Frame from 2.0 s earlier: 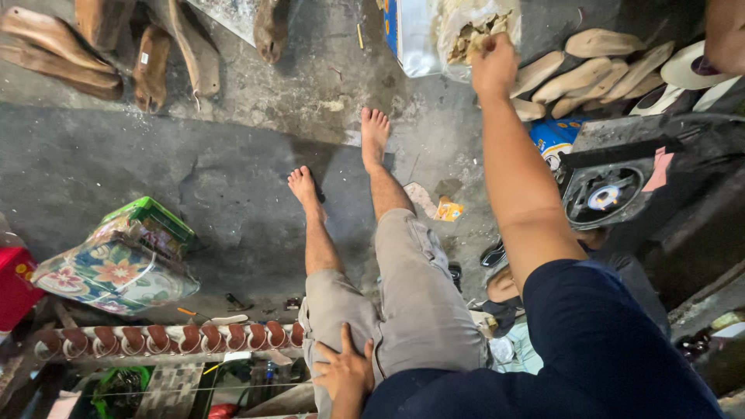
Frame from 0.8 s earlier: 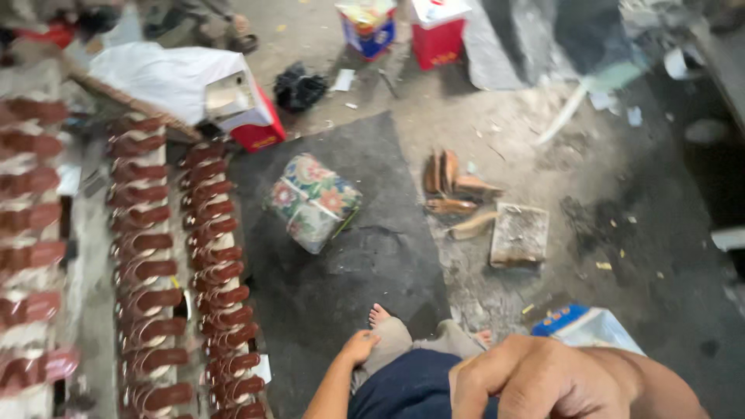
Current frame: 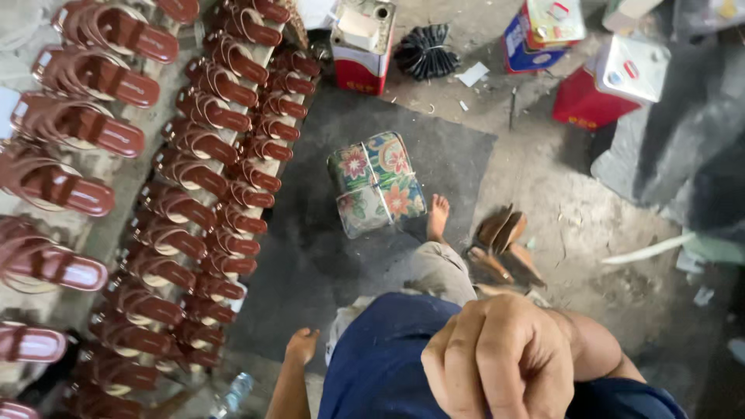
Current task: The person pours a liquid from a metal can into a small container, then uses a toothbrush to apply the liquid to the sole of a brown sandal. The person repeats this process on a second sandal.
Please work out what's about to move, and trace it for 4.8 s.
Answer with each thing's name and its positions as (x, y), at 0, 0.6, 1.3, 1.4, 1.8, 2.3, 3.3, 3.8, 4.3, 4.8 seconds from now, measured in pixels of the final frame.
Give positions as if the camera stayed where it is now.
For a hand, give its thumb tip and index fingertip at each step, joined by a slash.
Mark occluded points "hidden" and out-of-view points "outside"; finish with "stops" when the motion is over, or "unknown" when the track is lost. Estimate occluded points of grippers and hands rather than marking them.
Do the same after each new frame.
floral cushioned stool: (376, 184) (376, 184) (375, 185) (380, 184) (386, 202) (393, 195) (389, 184) stops
red and white can with dirty top: (362, 49) (362, 49) (362, 49) (362, 49) (362, 49) (362, 49) (362, 49) (362, 49) (362, 40) (365, 25)
left hand: (325, 322)/(311, 319) (387, 213)/(372, 214) (344, 166)/(319, 167) (346, 152)/(314, 159) (346, 138)/(321, 152) (381, 172)/(369, 176) (389, 211)/(385, 219) (367, 116)/(359, 108) (348, 90)/(341, 83) (338, 101)/(329, 96)
right hand: outside outside (363, 109)/(373, 102) (374, 122)/(392, 104) (380, 137)/(396, 141) (384, 158)/(388, 152) (460, 182)/(466, 174) (452, 140)/(458, 122) (386, 43)/(384, 48) (394, 42)/(392, 49)

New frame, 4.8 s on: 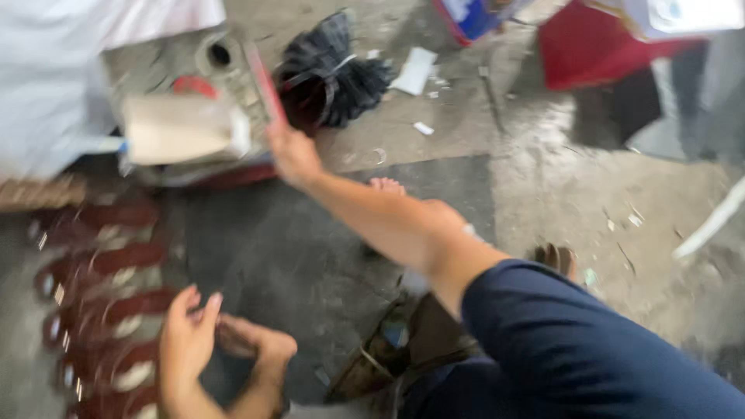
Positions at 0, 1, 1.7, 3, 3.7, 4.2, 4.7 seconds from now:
red and white can with dirty top: (192, 105) (269, 214) stops
small white plastic container: (189, 132) (300, 239) (255, 229) (229, 249) (200, 259) (233, 245) (387, 198)
blue and white toothbrush: (102, 145) (263, 291) (230, 291) (207, 308) (186, 319) (211, 301) (351, 246)
white paper cover sheet: (178, 128) (178, 128) (309, 127) (296, 273) (276, 253) stops
left hand: (217, 299)/(192, 287) (302, 291)/(256, 271) (255, 291)/(205, 277) (241, 299)/(192, 286) (221, 303)/(168, 302) (250, 293)/(204, 278) (385, 265)/(354, 231)
right hand: (268, 124)/(270, 128) (309, 204)/(301, 189) (310, 127)/(311, 124) (329, 267)/(286, 266) (317, 263)/(277, 251) (319, 268)/(290, 254) (393, 325)/(394, 278)

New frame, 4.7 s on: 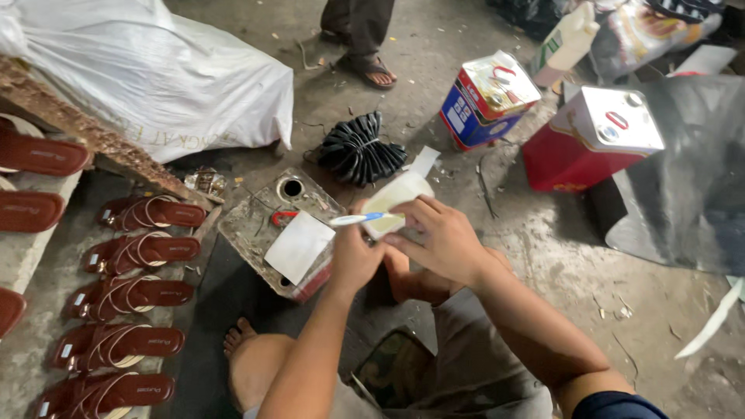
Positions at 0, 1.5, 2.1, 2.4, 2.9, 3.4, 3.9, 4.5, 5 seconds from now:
red and white can with shiny top: (591, 140) (591, 140) (591, 140) (591, 140) (591, 140) (591, 140) (607, 136) (616, 133) (603, 137)
small white plastic container: (396, 204) (574, 188) (491, 175) (485, 170) (467, 176) (463, 182) stops
blue and white toothbrush: (365, 218) (578, 205) (502, 165) (497, 170) (466, 181) (454, 200) stops
left hand: (389, 236)/(371, 202) (561, 210)/(552, 167) (482, 179)/(481, 162) (478, 181)/(474, 163) (460, 187)/(457, 166) (432, 194)/(424, 175) (513, 143)/(509, 130) (596, 101)/(589, 88) (602, 137)/(569, 124)
right hand: (391, 246)/(395, 213) (624, 220)/(630, 198) (515, 173)/(506, 164) (510, 187)/(501, 180) (481, 199)/(469, 195) (458, 222)/(451, 220) (611, 119)/(616, 112) (623, 146)/(650, 151) (650, 140)/(645, 132)

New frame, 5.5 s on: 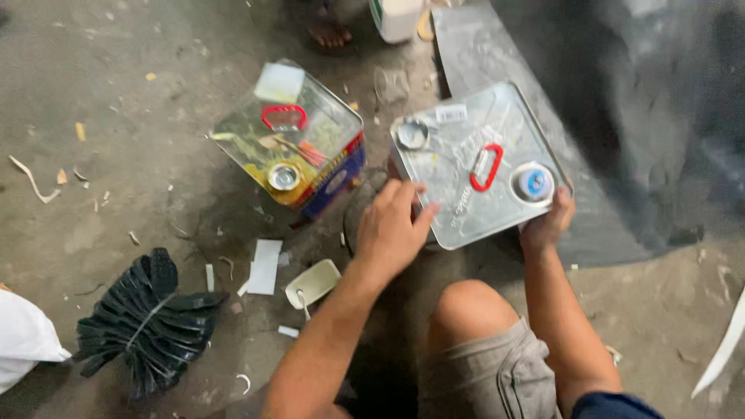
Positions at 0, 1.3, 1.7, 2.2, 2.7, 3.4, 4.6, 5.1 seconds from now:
red and white can with shiny top: (477, 166) (472, 162) (475, 161) (485, 156) (426, 197) (366, 234) (349, 247) (351, 244)
small round metal cap: (411, 134) (401, 280) (389, 301) (389, 301) (389, 301) (389, 301) hidden hidden
left hand: (435, 212)/(421, 193) (392, 285)/(394, 286) (382, 287)/(376, 284) (456, 202)/(409, 191) (392, 287)/(387, 257) (360, 295)/(381, 274) (331, 309)/(361, 284) (320, 309)/(348, 280)
right hand: (564, 190)/(551, 167) (561, 185)/(545, 157) (561, 186)/(542, 160) (586, 161)/(550, 143) (489, 180)/(472, 159) (354, 257)/(350, 227) (301, 279)/(306, 241) (294, 286)/(304, 245)

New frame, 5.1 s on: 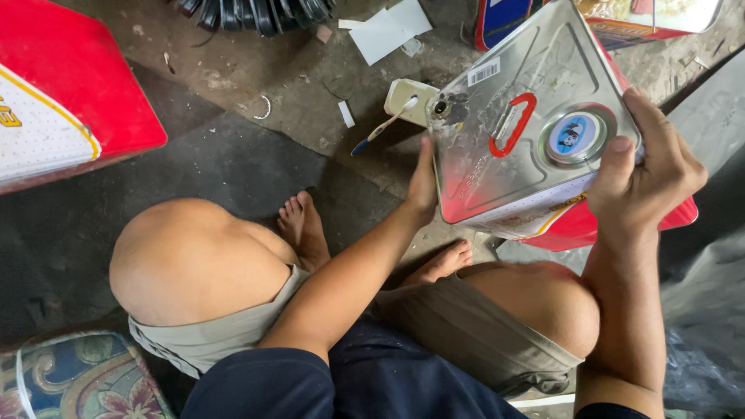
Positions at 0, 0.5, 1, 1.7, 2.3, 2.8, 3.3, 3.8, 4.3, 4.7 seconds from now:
red and white can with shiny top: (547, 130) (554, 130) (565, 136) (561, 137) (527, 133) (519, 125) (523, 128) (503, 149) (503, 149) (514, 148)
small white plastic container: (411, 101) (411, 102) (411, 103) (393, 90) stops
blue and white toothbrush: (383, 127) (402, 111) (381, 109) (355, 106) stops
left hand: (426, 141)/(467, 146) (392, 132)/(379, 85) (401, 122)/(401, 76) (371, 117)/(349, 90) (417, 143)/(469, 142) (410, 141)/(463, 137) (407, 141)/(456, 136) (405, 135)/(455, 129) (405, 137)/(455, 131) (411, 139)/(463, 134)
right hand: (621, 136)/(633, 100) (623, 135)/(636, 100) (627, 127)/(645, 91) (623, 130)/(639, 97) (584, 121)/(593, 88) (577, 107)/(584, 77) (567, 101)/(580, 69) (557, 102)/(569, 75) (555, 100)/(569, 63) (582, 101)/(588, 73)

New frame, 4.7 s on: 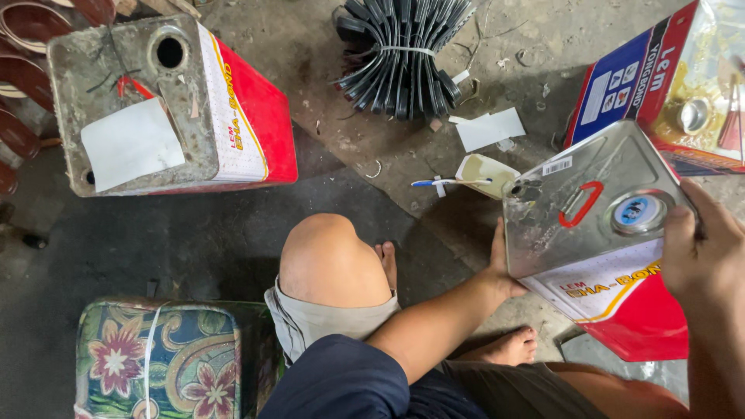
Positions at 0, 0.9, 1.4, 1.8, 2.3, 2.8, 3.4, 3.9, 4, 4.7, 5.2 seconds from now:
red and white can with shiny top: (605, 239) (613, 235) (615, 237) (613, 231) (611, 225) (606, 223) (605, 228) (606, 228) (607, 231) (608, 222) (610, 223)
right hand: (678, 205)/(683, 186) (662, 207)/(676, 184) (655, 213)/(673, 186) (652, 209)/(672, 183) (655, 211)/(673, 183) (631, 203)/(651, 177) (628, 198)/(651, 175) (631, 201)/(651, 181) stops

